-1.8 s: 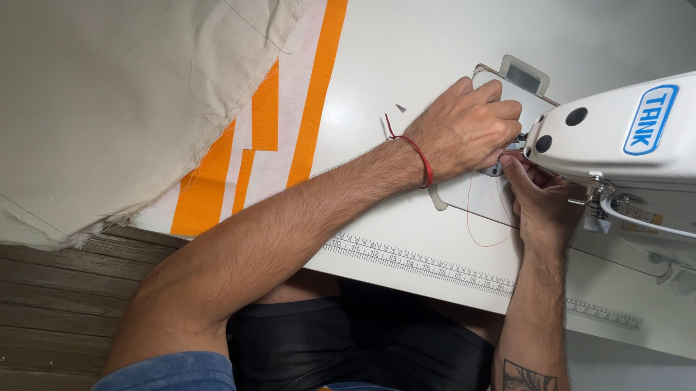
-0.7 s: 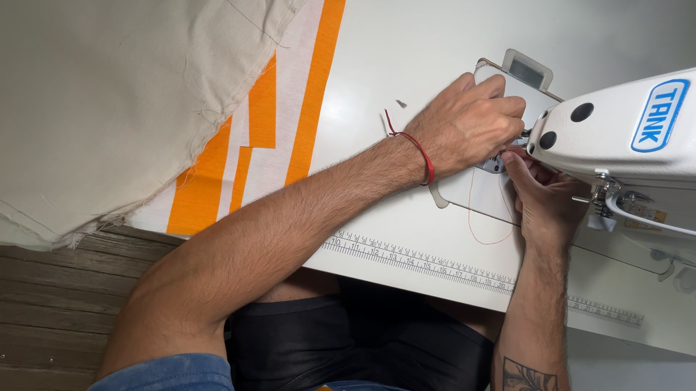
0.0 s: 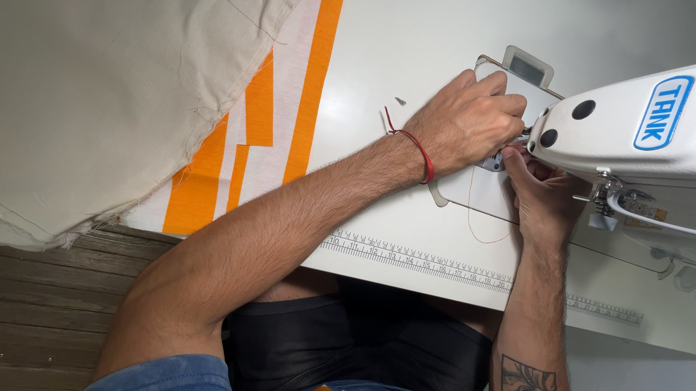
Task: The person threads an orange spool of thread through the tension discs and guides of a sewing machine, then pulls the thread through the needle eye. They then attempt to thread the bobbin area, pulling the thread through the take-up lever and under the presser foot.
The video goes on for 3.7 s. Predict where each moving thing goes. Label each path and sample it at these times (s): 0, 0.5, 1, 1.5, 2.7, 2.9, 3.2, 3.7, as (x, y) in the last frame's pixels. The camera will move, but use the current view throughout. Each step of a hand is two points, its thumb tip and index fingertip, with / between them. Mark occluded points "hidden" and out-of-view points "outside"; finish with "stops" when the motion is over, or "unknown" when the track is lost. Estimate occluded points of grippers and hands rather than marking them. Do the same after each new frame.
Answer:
orange sewing thread: (478, 240) (478, 239) (479, 239) (480, 239) (486, 221) (482, 219) (498, 241) (615, 366)
left hand: (511, 121)/(489, 141) (505, 124)/(485, 136) (490, 138)/(496, 132) (511, 160)/(487, 140) (479, 152)/(471, 154) (484, 164)/(474, 160) (504, 222)/(487, 213) outside
right hand: (509, 148)/(521, 157) (511, 145)/(522, 161) (515, 148)/(529, 170) (512, 149)/(534, 177) (487, 173)/(507, 158) (482, 169)/(492, 160) (509, 214)/(521, 213) (589, 363)/(608, 383)

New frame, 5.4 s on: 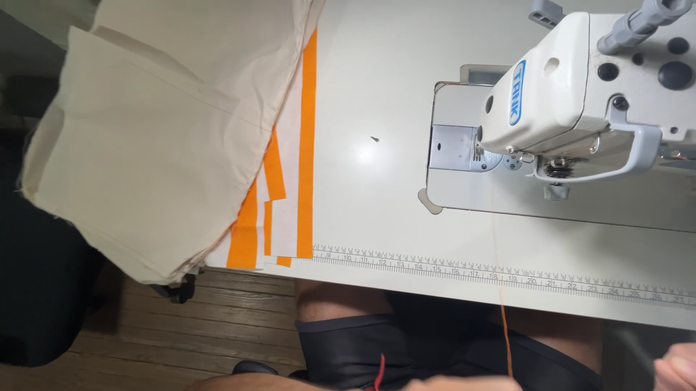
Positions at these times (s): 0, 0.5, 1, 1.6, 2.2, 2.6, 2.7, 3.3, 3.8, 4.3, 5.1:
orange sewing thread: (501, 299) (453, 260) (453, 255) (447, 250) (457, 256) (453, 254) (453, 255) (457, 255) (461, 255) (442, 251) hidden
left hand: outside/(670, 390) (453, 161)/(450, 159) (465, 144)/(464, 141) (461, 169)/(462, 173) (471, 190)/(480, 159) (467, 183)/(465, 182) (467, 183)/(464, 181) (469, 138)/(463, 144) (474, 130)/(465, 137) (461, 153)/(461, 163) unknown
right hand: (654, 352)/(685, 382) (517, 225)/(522, 223) (509, 184)/(524, 196) (486, 183)/(493, 179) (482, 188)/(485, 186) (482, 189)/(485, 188) (483, 189)/(485, 187) (512, 172)/(513, 161) (511, 169)/(511, 157) (511, 173)/(513, 162) (517, 181)/(525, 166)

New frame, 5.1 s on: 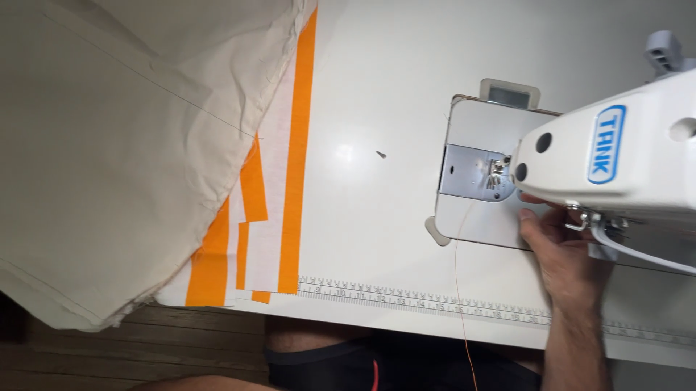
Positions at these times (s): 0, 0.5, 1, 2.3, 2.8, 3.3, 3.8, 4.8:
orange sewing thread: hidden hidden (463, 310) (420, 269) (425, 269) (429, 267) (429, 267) (420, 268)
right hand: (524, 212)/(535, 198) (525, 214)/(545, 216) (526, 213)/(537, 216) (526, 207)/(526, 196) (522, 202)/(523, 191) stops

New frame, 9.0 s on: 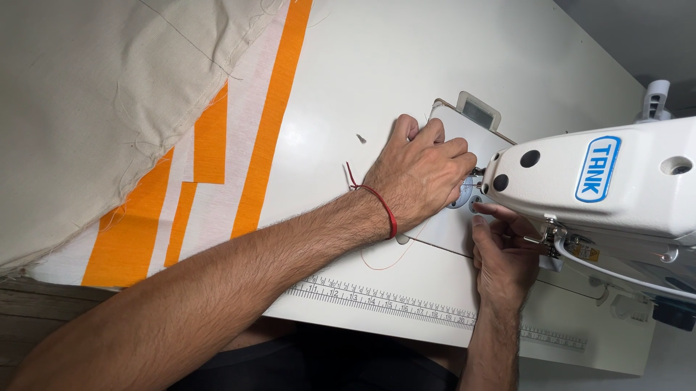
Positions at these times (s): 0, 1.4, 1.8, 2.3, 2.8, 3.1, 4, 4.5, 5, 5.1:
orange sewing thread: (380, 268) (378, 268) (378, 265) (437, 208) (417, 210) (431, 216) (446, 229) (407, 191) (410, 152) (413, 129)
left hand: (461, 172)/(455, 173) (459, 177)/(451, 181) (456, 180)/(450, 180) (455, 206)/(462, 197) (444, 287)/(431, 283) (444, 345)/(440, 331) (425, 252)/(414, 236) (384, 191)/(361, 188) (392, 138)/(375, 138) (404, 100)/(391, 100)
right hand: (475, 217)/(480, 204) (463, 183)/(489, 224) (465, 185)/(488, 227) (462, 209)/(471, 216) (468, 270)/(472, 241) (459, 271)/(451, 240) (456, 260)/(438, 223) (448, 253)/(436, 221) (442, 259)/(436, 226) (443, 257)/(437, 222)

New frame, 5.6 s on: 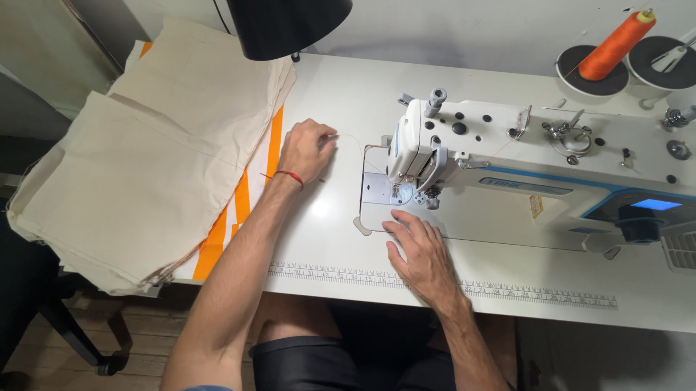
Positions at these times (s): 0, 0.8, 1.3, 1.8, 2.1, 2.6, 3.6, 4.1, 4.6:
orange sewing thread: (355, 140) (343, 170) (331, 177) (332, 183) (338, 189) stops
left hand: (332, 143)/(334, 133) (306, 170)/(301, 182) (315, 172)/(298, 193) (303, 176)/(284, 196) (325, 205)/(307, 216) (402, 239)/(413, 250) (378, 171)/(380, 142) (344, 158)/(345, 140) (333, 180)/(321, 145)
right hand: (390, 244)/(384, 227) (320, 186)/(318, 171) (316, 184)/(335, 196) (306, 196)/(315, 172) (329, 236)/(341, 191) (402, 251)/(405, 240) (623, 266)/(638, 276) (588, 253)/(604, 251) (591, 273)/(606, 276)

